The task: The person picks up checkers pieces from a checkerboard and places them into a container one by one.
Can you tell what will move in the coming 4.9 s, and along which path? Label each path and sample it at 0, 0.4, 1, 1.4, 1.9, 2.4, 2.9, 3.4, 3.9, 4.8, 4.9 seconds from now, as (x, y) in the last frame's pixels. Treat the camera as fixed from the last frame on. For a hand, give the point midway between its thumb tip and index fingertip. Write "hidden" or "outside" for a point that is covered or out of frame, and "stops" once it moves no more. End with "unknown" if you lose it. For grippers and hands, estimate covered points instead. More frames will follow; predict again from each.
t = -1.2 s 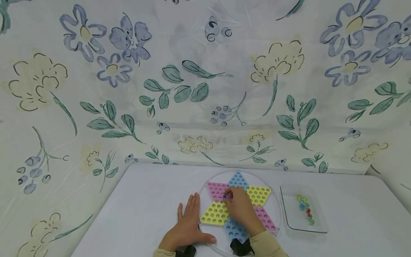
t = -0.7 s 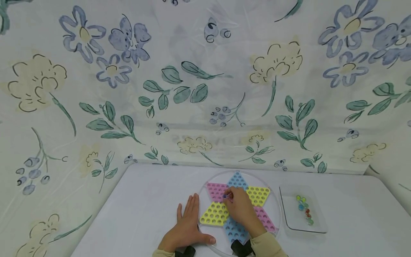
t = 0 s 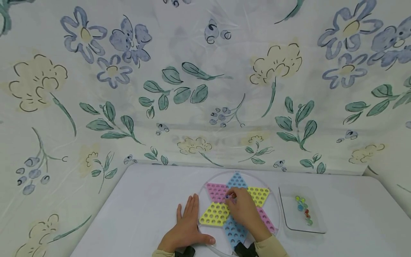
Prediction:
blue glass marble: (229, 197) (232, 197) (237, 196) (240, 197) (247, 199) (252, 201) (260, 203) (268, 205) (276, 206) (283, 206) (283, 206)
right hand: (215, 196) (218, 195) (224, 194) (227, 195) (234, 197) (239, 199) (246, 201) (254, 203) (263, 204) (270, 205) (270, 205)

